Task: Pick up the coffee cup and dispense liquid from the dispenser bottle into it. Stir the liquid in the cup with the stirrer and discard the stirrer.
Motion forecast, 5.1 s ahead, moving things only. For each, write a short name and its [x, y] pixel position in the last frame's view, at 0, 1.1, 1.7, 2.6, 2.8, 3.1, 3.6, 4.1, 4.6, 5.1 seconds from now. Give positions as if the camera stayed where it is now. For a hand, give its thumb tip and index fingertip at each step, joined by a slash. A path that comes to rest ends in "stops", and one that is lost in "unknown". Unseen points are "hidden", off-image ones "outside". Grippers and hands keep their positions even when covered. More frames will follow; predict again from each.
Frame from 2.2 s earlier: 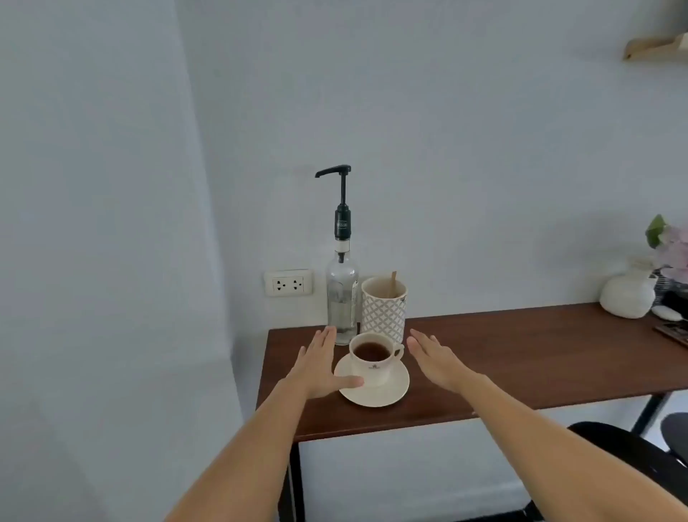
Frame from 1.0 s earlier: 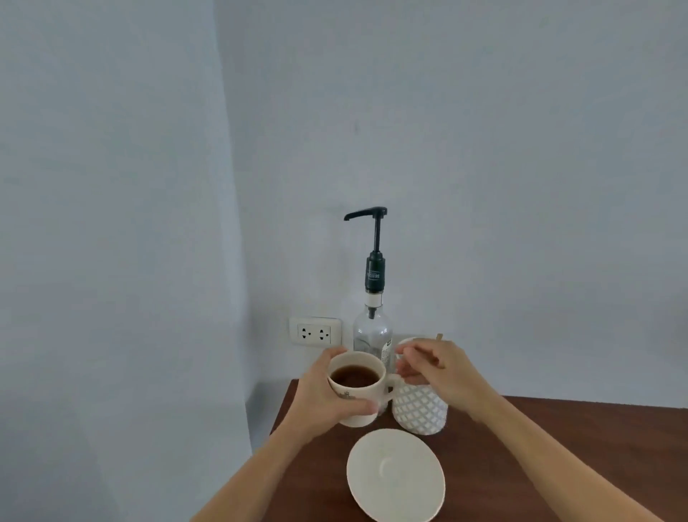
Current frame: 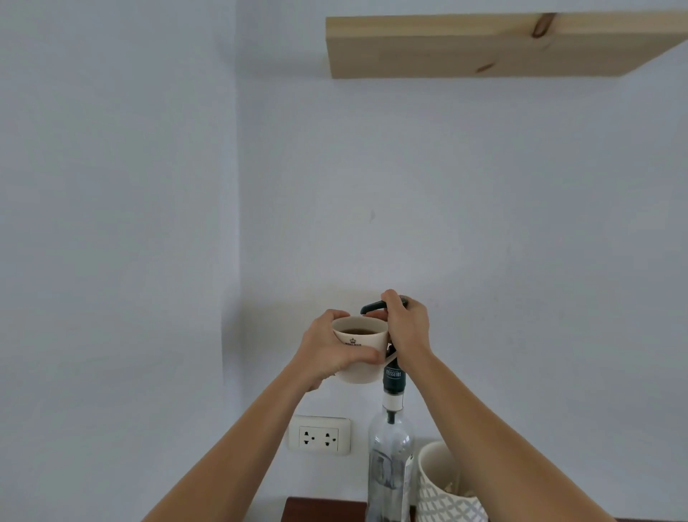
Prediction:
white coffee cup: [360, 348] [358, 351] [359, 345] [362, 349] [360, 349] [360, 349] [364, 374] outside outside outside
left hand: [384, 357]/[356, 318] [385, 359]/[357, 321] [384, 352]/[358, 316] [388, 357]/[361, 321] [384, 356]/[360, 321] [385, 356]/[358, 321] [391, 390]/[360, 341] outside/[412, 513] outside outside
right hand: [384, 301]/[368, 315] [385, 306]/[382, 326] [385, 301]/[386, 314] [388, 301]/[375, 314] [389, 305]/[384, 318] [389, 306]/[388, 321] [417, 323]/[408, 327] [456, 503]/[423, 510] outside [469, 497]/[461, 477]

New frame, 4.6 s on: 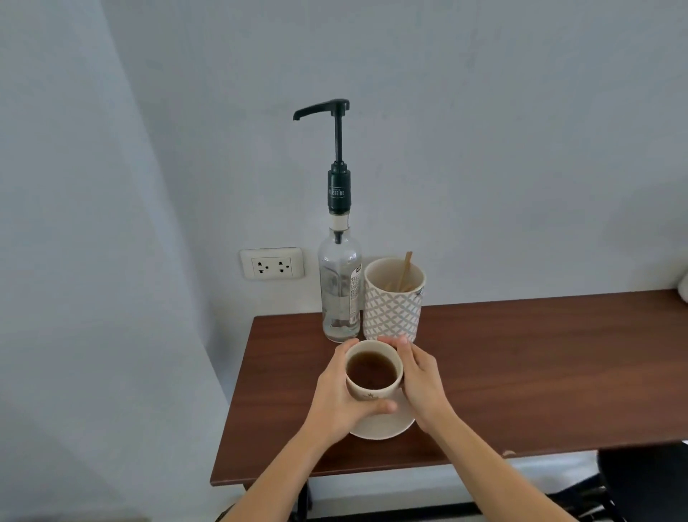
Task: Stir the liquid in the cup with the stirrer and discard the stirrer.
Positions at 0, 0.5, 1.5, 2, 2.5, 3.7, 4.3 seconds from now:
wooden stirrer stick: hidden hidden hidden [402, 298] [385, 346] [386, 341] [381, 345]
right hand: [401, 338]/[377, 344] [405, 292]/[401, 279] [385, 271]/[390, 276] [432, 249]/[431, 269] [380, 315]/[390, 335] [383, 305]/[392, 327] [378, 308]/[389, 333]

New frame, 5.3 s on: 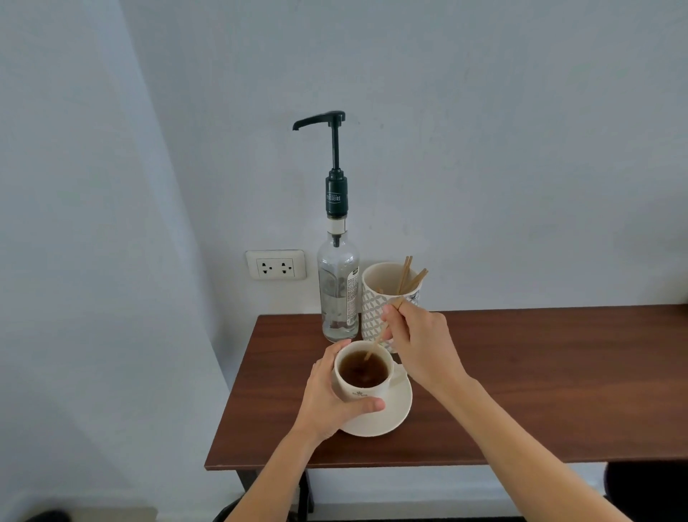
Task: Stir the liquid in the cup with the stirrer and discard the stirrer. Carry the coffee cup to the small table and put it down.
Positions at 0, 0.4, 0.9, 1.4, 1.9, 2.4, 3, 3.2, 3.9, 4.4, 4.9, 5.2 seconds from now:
white coffee cup: [363, 373] [363, 373] [363, 373] [363, 373] [363, 373] [363, 373] [363, 373] [363, 373] [364, 434] [350, 489] outside hidden
white saucer: [371, 400] [371, 400] [371, 400] [371, 400] [371, 400] [371, 400] [371, 400] [366, 400] [368, 454] [356, 509] outside hidden
wooden stirrer stick: [383, 330] [395, 335] [302, 355] [166, 486] [153, 496] outside stops
left hand: [390, 403]/[359, 341] [368, 373]/[341, 334] [158, 353]/[145, 348] [170, 340]/[126, 349] [168, 339]/[127, 350] [266, 356]/[248, 317] [348, 409]/[330, 369] [350, 414]/[332, 371] [343, 466]/[337, 407] outside/[312, 454] outside unknown
right hand: [386, 304]/[388, 326] [407, 303]/[402, 321] [336, 331]/[315, 347] [170, 472]/[172, 475] [166, 469]/[179, 449] [342, 414]/[339, 404] [396, 403]/[402, 387] [399, 414]/[402, 396] [391, 478]/[409, 439] outside/[404, 476] outside unknown

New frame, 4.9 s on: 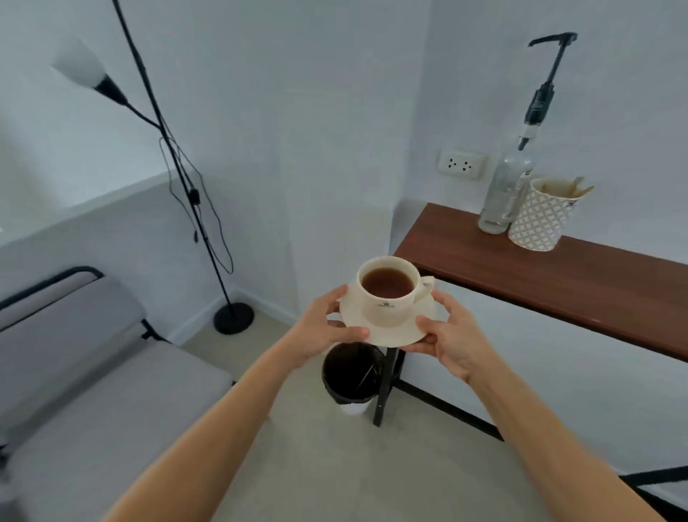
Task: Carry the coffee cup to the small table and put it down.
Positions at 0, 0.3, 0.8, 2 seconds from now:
white coffee cup: [387, 291] [244, 335] outside outside
white saucer: [388, 312] [254, 356] outside outside
left hand: [369, 333]/[363, 289] [228, 399]/[222, 343] outside outside
right hand: [415, 322]/[417, 293] [285, 360]/[291, 322] outside outside

